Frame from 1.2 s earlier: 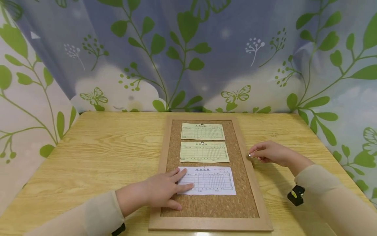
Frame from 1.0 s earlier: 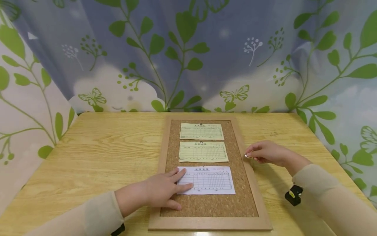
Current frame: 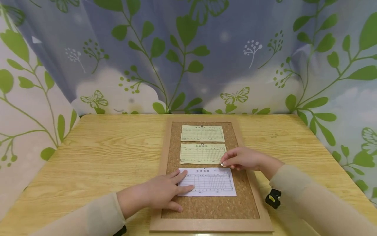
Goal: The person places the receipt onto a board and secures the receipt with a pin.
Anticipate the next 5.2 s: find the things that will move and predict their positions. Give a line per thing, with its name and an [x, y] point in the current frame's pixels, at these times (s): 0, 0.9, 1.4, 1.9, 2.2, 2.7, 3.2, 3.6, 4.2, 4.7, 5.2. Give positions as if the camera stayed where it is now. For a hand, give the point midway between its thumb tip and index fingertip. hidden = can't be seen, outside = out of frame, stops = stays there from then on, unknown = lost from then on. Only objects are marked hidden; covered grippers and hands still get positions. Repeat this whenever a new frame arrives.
small silver thumbtack: [222, 164] [207, 166] [204, 167] stops
right hand: [221, 162] [207, 163] [204, 164] stops

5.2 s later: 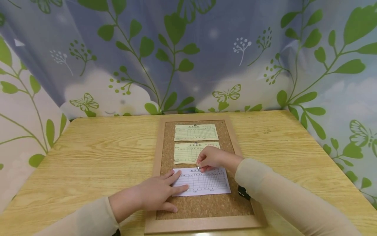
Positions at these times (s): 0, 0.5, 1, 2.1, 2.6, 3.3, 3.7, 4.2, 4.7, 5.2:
right hand: [198, 164] [200, 161] [202, 168] [199, 173] stops

